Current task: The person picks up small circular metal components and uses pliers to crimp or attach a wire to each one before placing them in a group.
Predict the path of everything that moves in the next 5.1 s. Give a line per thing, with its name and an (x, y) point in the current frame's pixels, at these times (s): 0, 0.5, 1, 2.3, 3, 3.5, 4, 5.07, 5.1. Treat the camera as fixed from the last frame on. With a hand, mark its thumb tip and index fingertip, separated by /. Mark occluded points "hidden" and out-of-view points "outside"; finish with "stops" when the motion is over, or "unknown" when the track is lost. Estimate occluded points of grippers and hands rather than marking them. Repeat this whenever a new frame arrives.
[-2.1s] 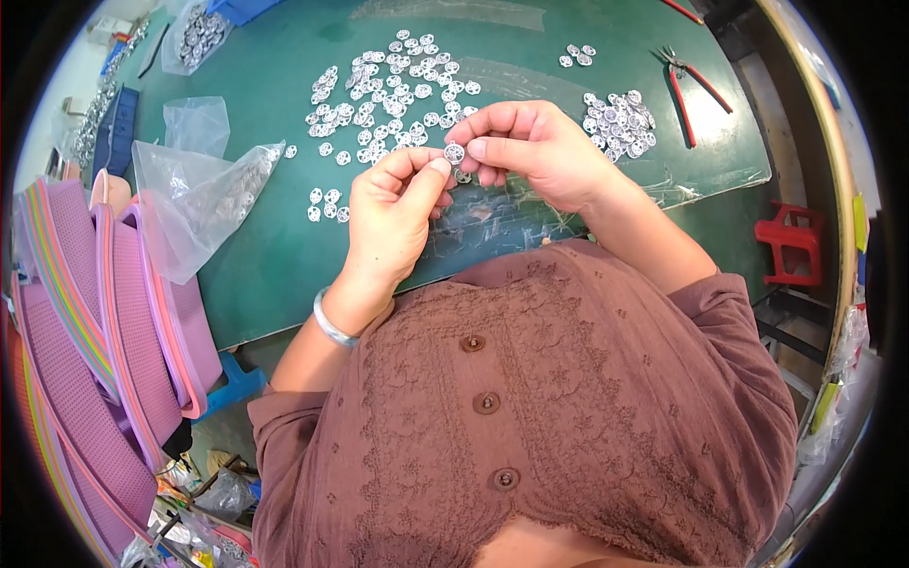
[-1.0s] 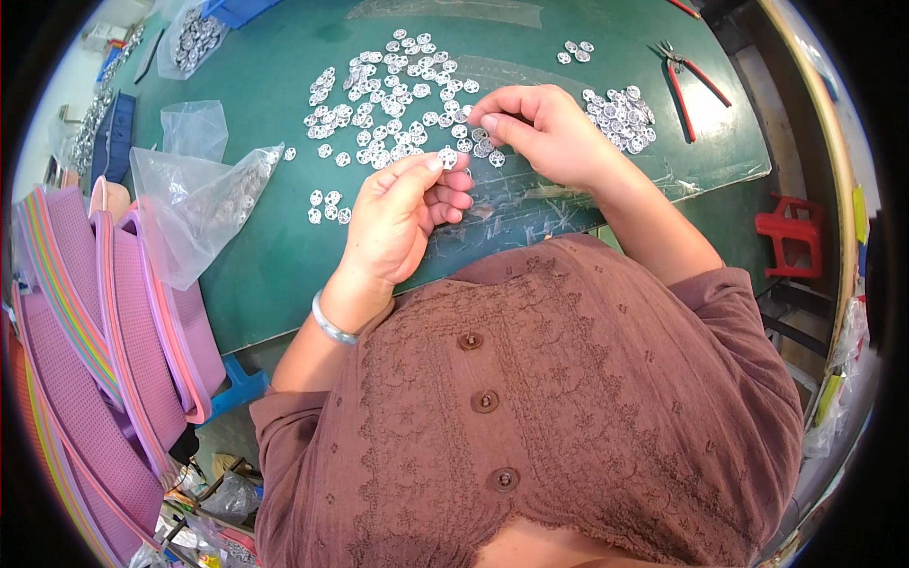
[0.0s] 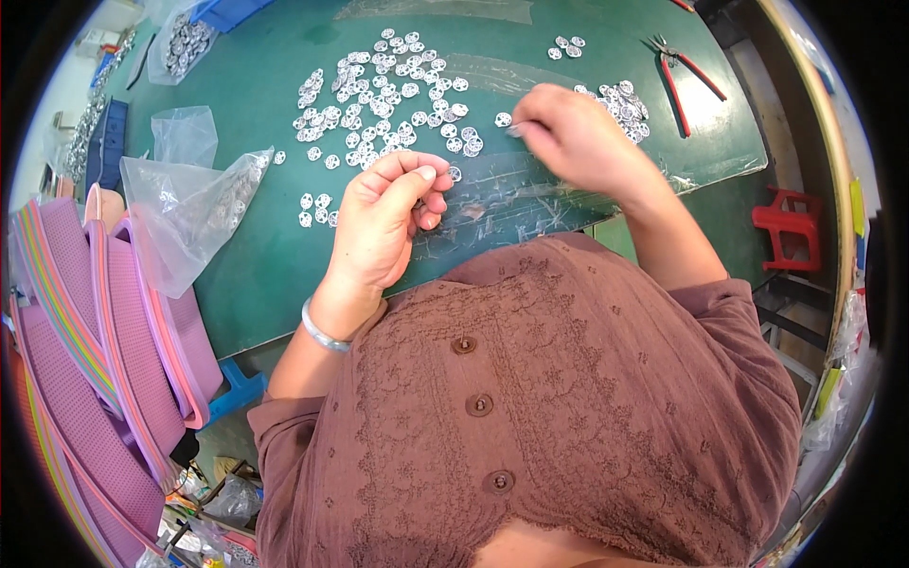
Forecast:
red-handled pliers: (679, 72) (679, 72) (679, 72) (679, 72) (680, 74) (705, 67) (535, 137) (531, 160) (531, 160)
small round metal disc: hidden (475, 143) (479, 139) (453, 163) (442, 159) (436, 150) (431, 153) (430, 161) (430, 161)
left hand: (428, 168)/(443, 164) (416, 168)/(432, 164) (420, 169)/(436, 165) (453, 166)/(455, 161) (440, 162)/(442, 154) (435, 154)/(437, 148) (431, 158)/(430, 155) (433, 165)/(432, 164) (434, 165)/(432, 163)
right hand: (531, 125)/(531, 123) (493, 148)/(490, 131) (491, 135)/(494, 134) (468, 170)/(464, 162) (675, 98)/(696, 67) (704, 80)/(708, 74) (575, 172)/(579, 151) (558, 192)/(558, 172) (558, 193)/(558, 174)

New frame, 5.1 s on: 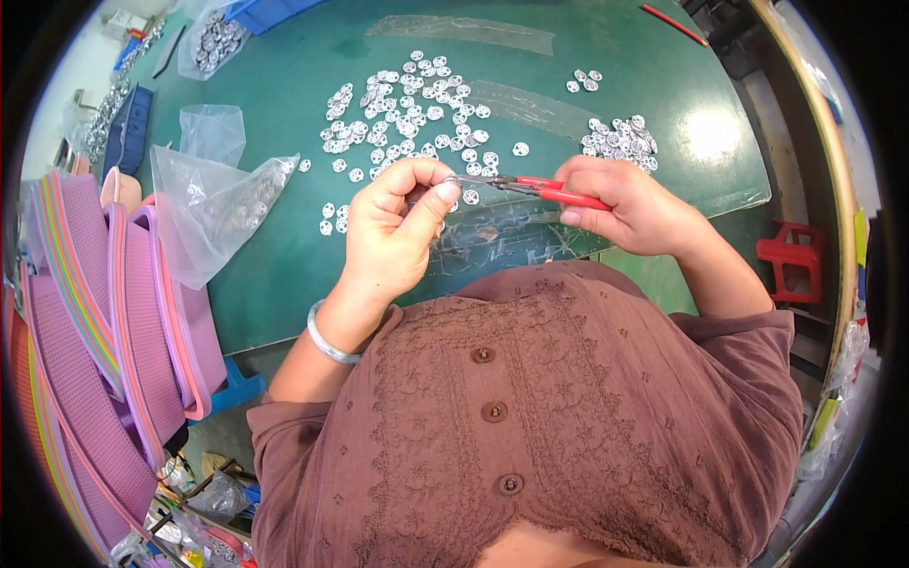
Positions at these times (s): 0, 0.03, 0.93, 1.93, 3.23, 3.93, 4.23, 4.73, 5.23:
red-handled pliers: (545, 189) (546, 189) (539, 187) (537, 174) (550, 138) (701, 117) stops
small round metal disc: (452, 183) (452, 183) (449, 181) (447, 172) (432, 162) (416, 147) (423, 147) (450, 152) (467, 159)
left hand: (455, 187)/(453, 186) (455, 187)/(453, 185) (451, 184)/(451, 192) (450, 178)/(449, 175) (430, 162)/(436, 166) (413, 154)/(415, 146) (419, 155)/(417, 144) (446, 166)/(443, 151) (459, 170)/(457, 163)
right hand: (568, 220)/(569, 201) (568, 221)/(569, 202) (566, 215)/(570, 201) (563, 205)/(572, 189) (566, 173)/(577, 161) (696, 126)/(713, 120) (690, 128)/(712, 113) (543, 147)/(532, 130) (479, 152)/(466, 153)

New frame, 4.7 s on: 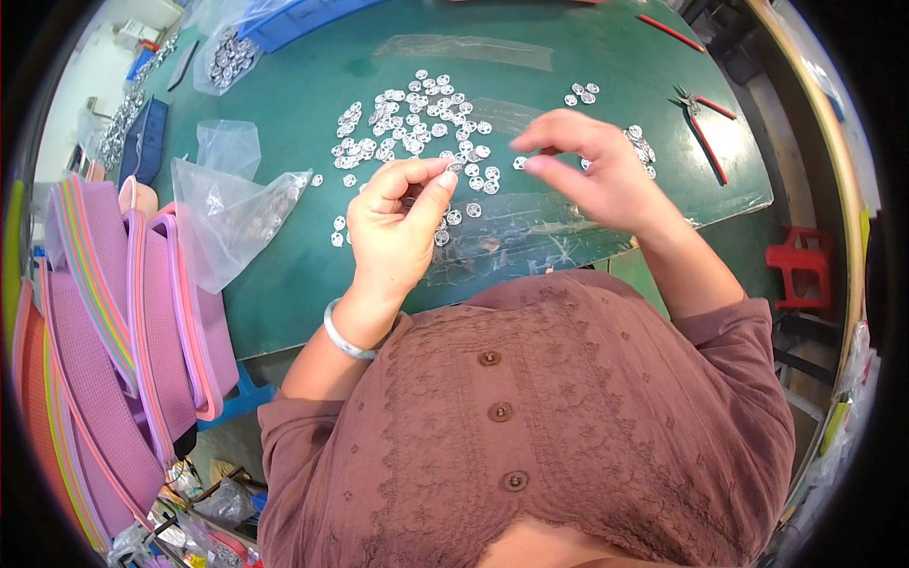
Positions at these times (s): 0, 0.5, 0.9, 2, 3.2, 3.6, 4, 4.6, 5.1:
small round metal disc: (452, 168) (467, 174) (462, 168) (476, 168) (585, 111) stops
left hand: (448, 182)/(445, 167) (460, 184)/(458, 178) (453, 177)/(456, 175) (459, 172)/(464, 173) (371, 146)/(381, 143) (370, 146)/(380, 144) (386, 149)/(396, 146) (439, 172)/(441, 163) (429, 168)/(429, 162)
right hand: (539, 161)/(528, 145) (478, 167)/(467, 168) (474, 161)/(466, 168) (486, 164)/(481, 166) (597, 121)/(603, 119) (591, 118)/(597, 116) (591, 115)/(599, 113) (587, 114)/(590, 108) (530, 167)/(534, 161)

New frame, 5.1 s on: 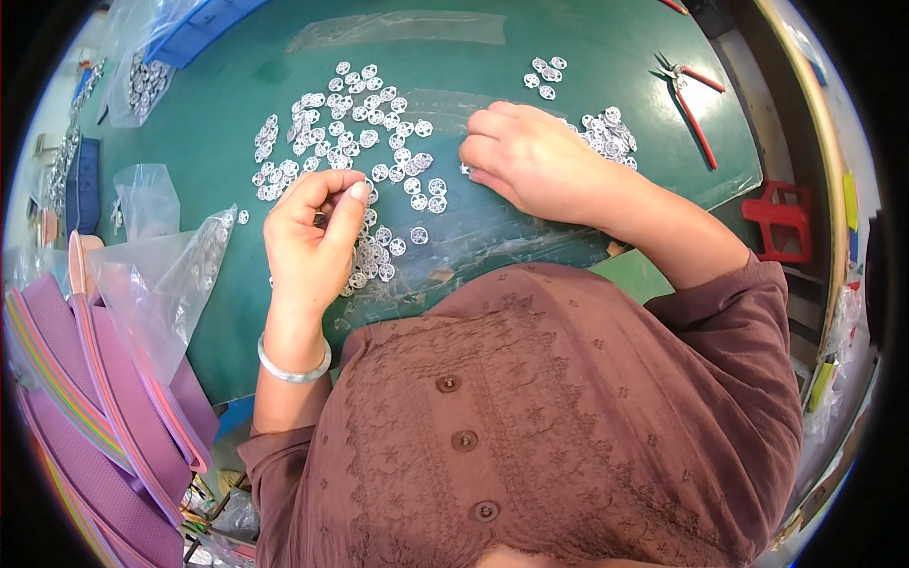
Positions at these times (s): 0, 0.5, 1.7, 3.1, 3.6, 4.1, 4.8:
left hand: (360, 190)/(359, 182) (353, 188)/(354, 181) (349, 187)/(351, 180) (342, 183)/(347, 174) (344, 187)/(346, 184) (351, 189)/(352, 180) (384, 215)/(397, 197)
right hand: (483, 169)/(489, 161) (496, 164)/(494, 157) (451, 208)/(442, 195) (447, 233)/(447, 219) (539, 193)/(530, 188) (459, 197)/(435, 183) (411, 135)/(404, 129)

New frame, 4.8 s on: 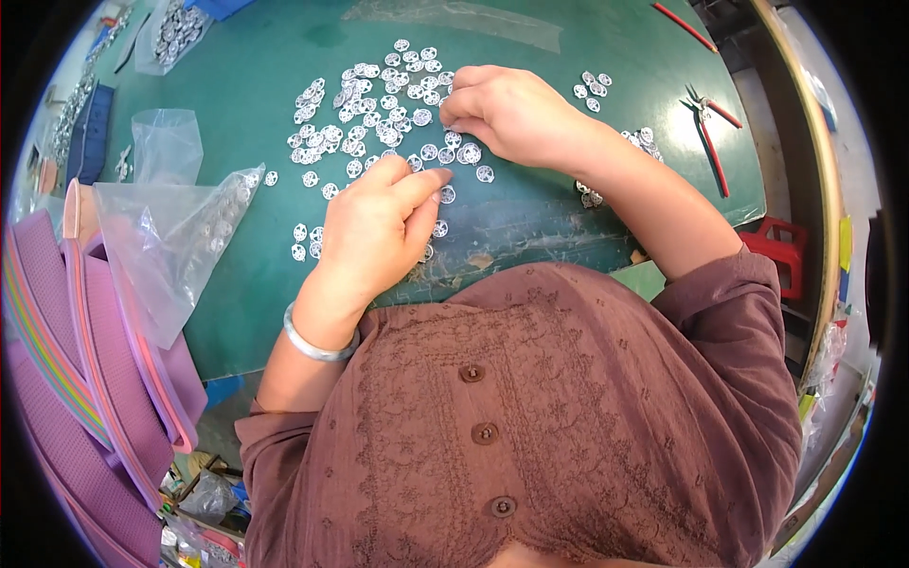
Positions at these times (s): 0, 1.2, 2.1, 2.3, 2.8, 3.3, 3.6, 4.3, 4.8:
red-handled pliers: (713, 126) (713, 126) (713, 126) (713, 126) (713, 126) (713, 126) (713, 126) (704, 126) (732, 116)
small round metal disc: (484, 173) (484, 173) (484, 173) (484, 173) (484, 173) (484, 174) (473, 163) (463, 184) (456, 175)
left hand: (428, 195)/(444, 179) (419, 184)/(425, 171) (424, 190)/(432, 176) (424, 190)/(431, 175) (422, 191)/(427, 172) (420, 186)/(428, 165) (447, 193)/(448, 173) (455, 180)/(445, 189) (447, 180)/(438, 178)
right hand: (463, 122)/(456, 115) (465, 128)/(454, 127) (480, 158)/(471, 145) (486, 155)/(480, 144) (597, 152)/(596, 143) (498, 177)/(499, 161) (490, 177)/(495, 167) (700, 151)/(719, 104) (724, 130)/(728, 115)

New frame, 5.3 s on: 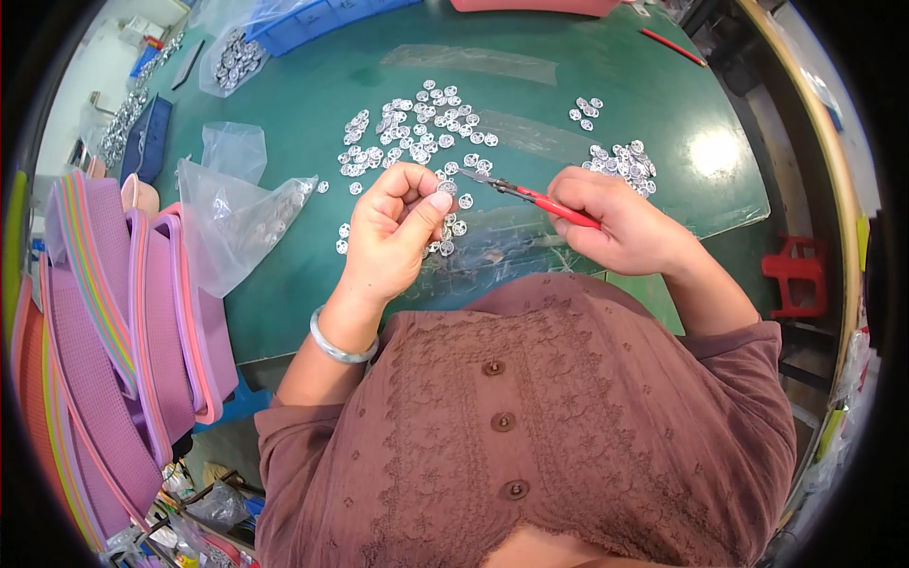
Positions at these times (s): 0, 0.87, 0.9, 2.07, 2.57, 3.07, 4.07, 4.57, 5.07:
red-handled pliers: (543, 203) (530, 211) (530, 211) (523, 207) (528, 209) (528, 207) (570, 157) (692, 127) (695, 144)
small round metal disc: (447, 189) (444, 193) (444, 194) (442, 181) (448, 189) (447, 190) (434, 174) (427, 169) (435, 173)
left hand: (446, 193)/(441, 193) (441, 199)/(438, 201) (442, 199)/(440, 200) (439, 188)/(448, 191) (442, 191)/(453, 193) (441, 192)/(452, 196) (427, 177)/(439, 172) (423, 172)/(433, 162) (431, 175)/(439, 161)
right hand: (568, 228)/(562, 216) (556, 234)/(557, 233) (555, 234)/(557, 232) (538, 235)/(539, 224) (544, 233)/(542, 221) (545, 232)/(546, 219) (575, 186)/(582, 176) (685, 139)/(700, 139) (679, 126)/(694, 110)

